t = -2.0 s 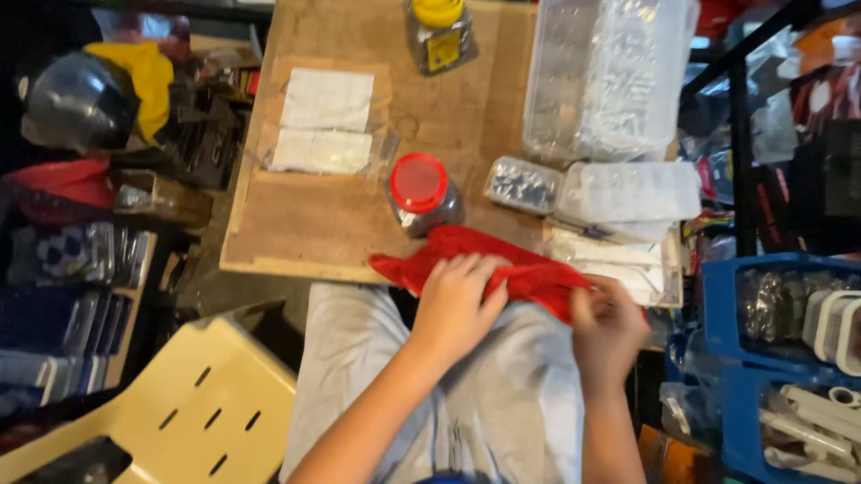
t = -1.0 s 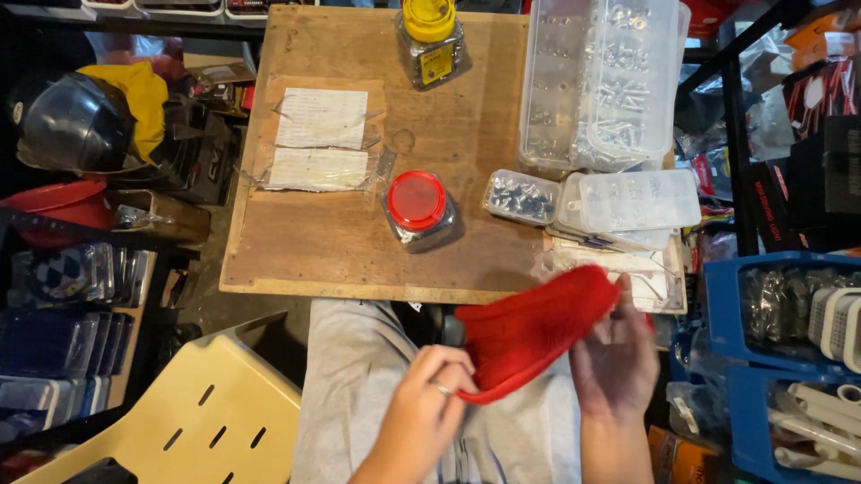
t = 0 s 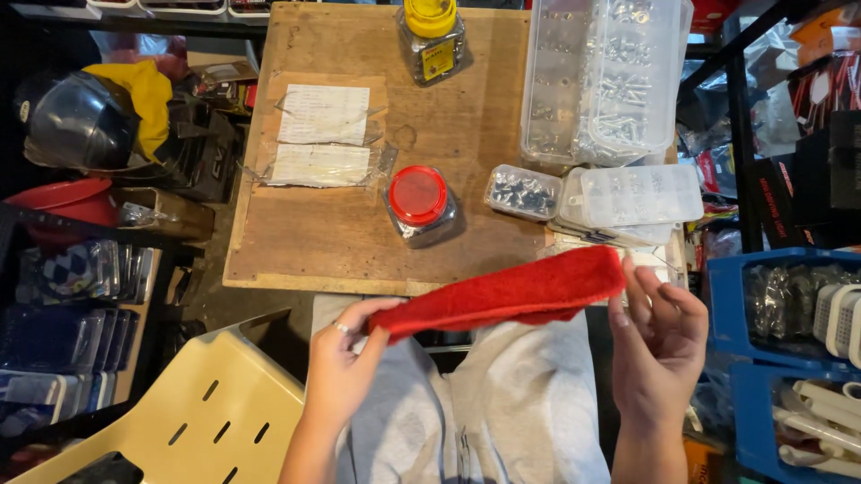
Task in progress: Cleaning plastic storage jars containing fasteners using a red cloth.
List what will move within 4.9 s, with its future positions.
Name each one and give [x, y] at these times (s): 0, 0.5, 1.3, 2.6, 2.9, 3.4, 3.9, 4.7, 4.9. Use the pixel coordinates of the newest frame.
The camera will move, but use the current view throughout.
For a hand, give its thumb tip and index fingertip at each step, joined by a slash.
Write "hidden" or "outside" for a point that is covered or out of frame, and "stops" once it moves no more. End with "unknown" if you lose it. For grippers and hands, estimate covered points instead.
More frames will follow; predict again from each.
red cloth: [504, 296] [454, 332] [517, 295] [492, 244] [489, 311] [492, 278] [475, 277] [493, 267] [500, 268]
clear plastic jar with red lid: [422, 206] [422, 206] [417, 206] [416, 229] [417, 232] [408, 214] [415, 243] [421, 247] [424, 250]
left hand: [384, 335]/[394, 303] [442, 312]/[448, 261] [441, 245]/[367, 176] [445, 264]/[397, 201] [435, 274]/[398, 195] [427, 238]/[363, 206] [429, 282]/[397, 218] [434, 295]/[414, 204] [442, 288]/[405, 207]
right hand: [619, 317]/[662, 290] [447, 385]/[472, 311] [572, 293]/[540, 273] [433, 299]/[452, 214] [426, 290]/[441, 189] [404, 302]/[426, 236] [448, 266]/[443, 209] [466, 271]/[453, 215] [458, 275]/[463, 218]

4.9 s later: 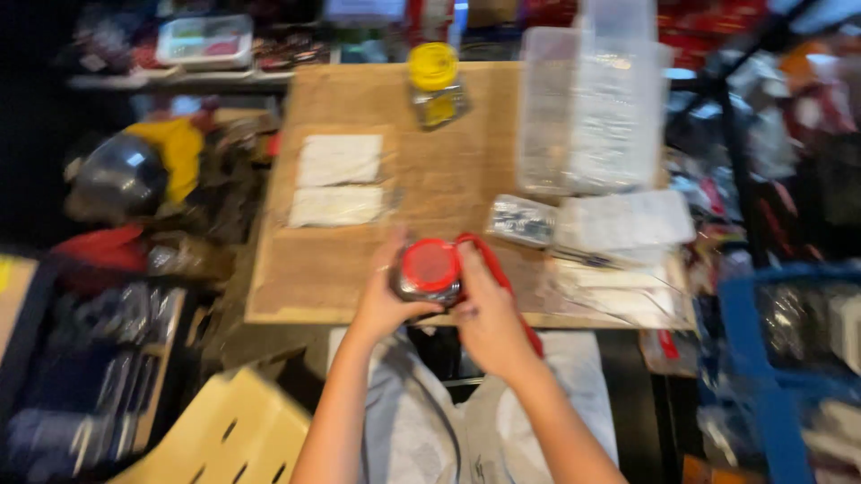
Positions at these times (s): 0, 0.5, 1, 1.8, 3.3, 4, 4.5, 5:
red cloth: [498, 285] [523, 305] [525, 311] [512, 294] [529, 323] [475, 323] [439, 310] [455, 296]
clear plastic jar with red lid: [428, 273] [413, 263] [431, 256] [410, 265] [427, 249] [433, 259] [424, 251] [425, 253]
left hand: [446, 309]/[409, 234] [427, 300]/[397, 252] [458, 283]/[419, 243] [433, 294]/[395, 236] [429, 284]/[420, 235] [429, 291]/[406, 226] [433, 289]/[402, 223] [436, 281]/[400, 227]
right hand: [459, 293]/[461, 241] [454, 312]/[473, 263] [462, 325]/[473, 273] [468, 301]/[463, 255] [466, 323]/[474, 279] [489, 252]/[448, 222] [429, 335]/[439, 280] [417, 333]/[433, 280]

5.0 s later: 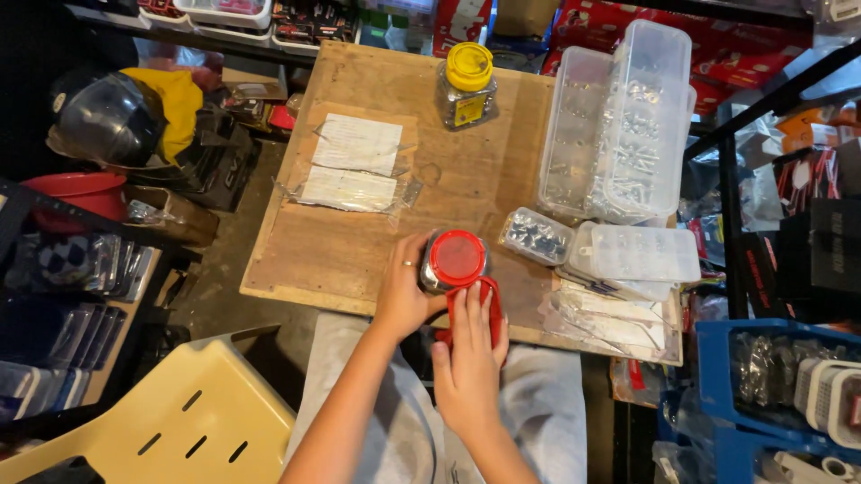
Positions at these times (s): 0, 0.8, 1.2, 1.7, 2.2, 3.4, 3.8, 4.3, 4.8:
red cloth: [482, 312] [473, 339] [475, 334] [477, 311] [482, 330] [505, 302] [475, 300] [476, 307] [482, 305]
left hand: [460, 292]/[433, 231] [462, 306]/[435, 230] [456, 304]/[436, 235] [461, 298]/[434, 239] [455, 324]/[449, 241] [462, 288]/[430, 223] [464, 289]/[434, 223] [465, 293]/[440, 223] [446, 276]/[422, 227]
right hand: [437, 343]/[460, 292] [526, 257]/[472, 224] [531, 304]/[492, 253] [458, 328]/[476, 275] [558, 288]/[495, 229] [466, 285]/[491, 253] [501, 273]/[498, 240] [525, 307]/[505, 258] [547, 289]/[507, 240]

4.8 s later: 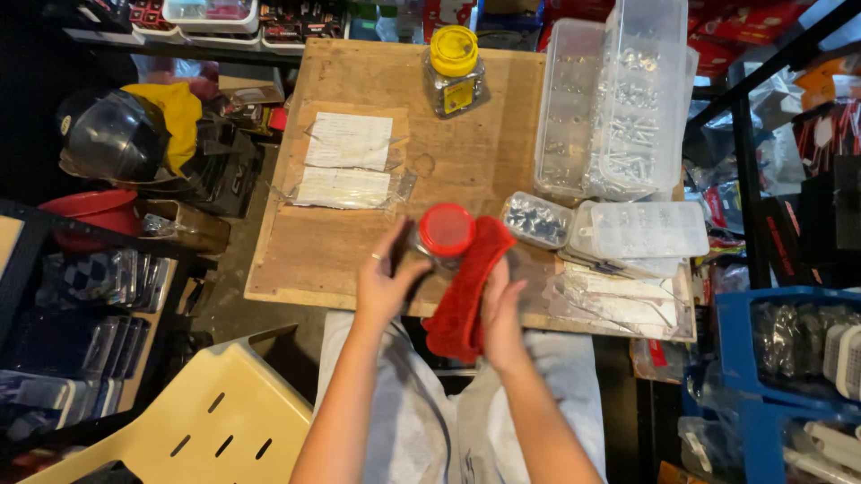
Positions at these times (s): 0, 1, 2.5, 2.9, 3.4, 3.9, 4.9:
red cloth: [468, 293] [468, 302] [462, 294] [463, 297] [473, 283] [459, 311] [449, 312]
clear plastic jar with red lid: [444, 237] [450, 256] [449, 238] [448, 254] [456, 248] [457, 259] [440, 266]
left hand: [435, 266]/[408, 219] [448, 292]/[430, 222] [455, 258]/[433, 206] [448, 273]/[428, 221] [448, 214]/[436, 187] [457, 222]/[453, 156] [446, 223]/[436, 175]
right hand: [530, 272]/[490, 225] [539, 269]/[496, 218] [433, 314]/[465, 273] [429, 332]/[456, 288] [462, 326]/[455, 292] [500, 259]/[471, 238] [500, 257]/[458, 228]

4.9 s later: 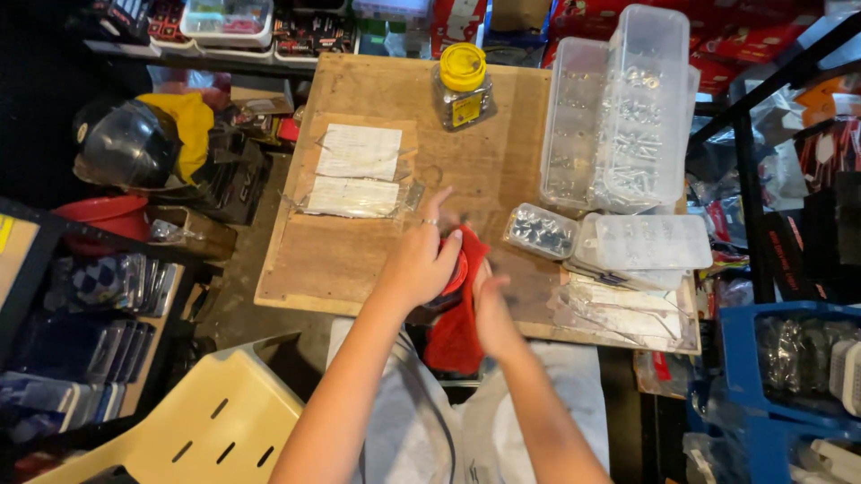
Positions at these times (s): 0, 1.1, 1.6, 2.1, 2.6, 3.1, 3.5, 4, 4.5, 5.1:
red cloth: [456, 323] [466, 314] [466, 304] [453, 323] [457, 326] [459, 328] [467, 312] [453, 339] [459, 347] [459, 334]
clear plastic jar with red lid: [448, 277] [459, 281] [460, 278] [437, 289] [435, 288] [416, 261] [409, 270] [412, 303] [421, 318] [412, 284]
left hand: [455, 235]/[447, 188] [455, 231]/[435, 187] [455, 248]/[444, 189] [448, 228]/[431, 185] [437, 244]/[429, 169] [439, 258]/[414, 244] [427, 268]/[416, 251] [419, 303]/[400, 285] [437, 343]/[391, 294] [427, 281]/[390, 243]
right hand: [508, 269]/[466, 240] [497, 294]/[472, 257] [486, 318]/[477, 259] [493, 300]/[462, 267] [507, 246]/[426, 239] [490, 287]/[484, 263] [435, 282]/[441, 230] [456, 228]/[417, 220] [468, 280]/[453, 261] [464, 269]/[444, 240]

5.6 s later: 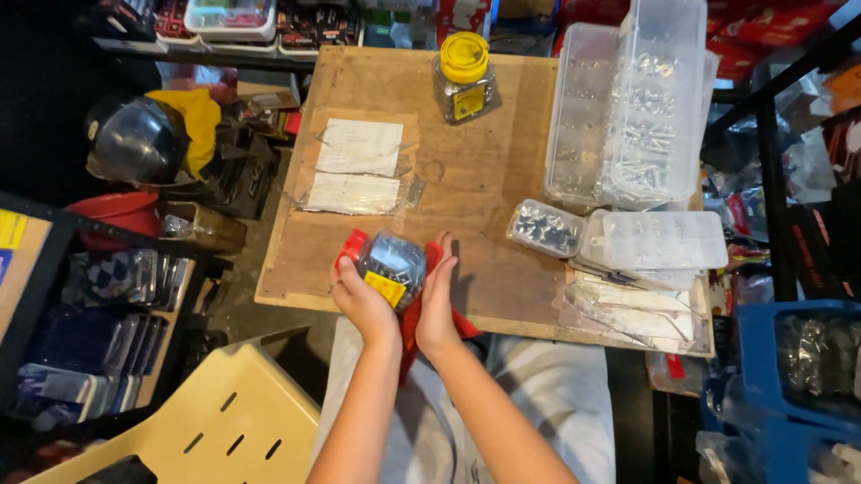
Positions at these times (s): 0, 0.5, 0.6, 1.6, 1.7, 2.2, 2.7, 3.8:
red cloth: [424, 312] [432, 297] [425, 297] [473, 312] [496, 323] [494, 327] [501, 323] [530, 313]
clear plastic jar with red lid: [383, 268] [362, 258] [360, 259] [383, 269] [389, 278] [422, 280] [458, 206] [517, 111]
left hand: [347, 251]/[352, 246] [304, 241]/[330, 235] [305, 244]/[333, 234] [345, 272]/[332, 252] [364, 289]/[331, 268] [452, 294]/[380, 261] [473, 239]/[423, 194] [460, 113]/[428, 60]
right hand: [452, 260]/[450, 233] [387, 272]/[433, 224] [413, 260]/[446, 215] [435, 297]/[442, 219] [454, 308]/[465, 231] [507, 286]/[505, 259] [487, 280]/[483, 295] [477, 290]/[480, 292]

